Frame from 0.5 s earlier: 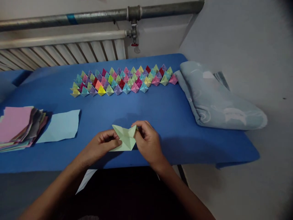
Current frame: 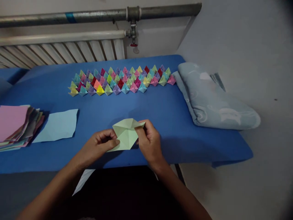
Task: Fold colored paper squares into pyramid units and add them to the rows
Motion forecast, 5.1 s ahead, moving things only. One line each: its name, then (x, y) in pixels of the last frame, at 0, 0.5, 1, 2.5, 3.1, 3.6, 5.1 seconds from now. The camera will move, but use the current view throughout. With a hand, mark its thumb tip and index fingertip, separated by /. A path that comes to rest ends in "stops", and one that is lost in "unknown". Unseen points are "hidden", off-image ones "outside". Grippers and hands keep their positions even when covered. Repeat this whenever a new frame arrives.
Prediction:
light green folded paper: (126, 134) (121, 136) (123, 132) (121, 136) (119, 139) (118, 139) (120, 118)
left hand: (120, 140)/(114, 145) (119, 130)/(119, 138) (119, 127)/(120, 132) (123, 134)/(119, 131) (121, 130)/(118, 131) (122, 133)/(117, 131) (118, 121)/(115, 123)
right hand: (137, 125)/(135, 129) (133, 129)/(130, 131) (130, 129)/(131, 123) (126, 133)/(125, 133) (125, 135)/(120, 136) (122, 139)/(121, 128) (136, 121)/(134, 119)

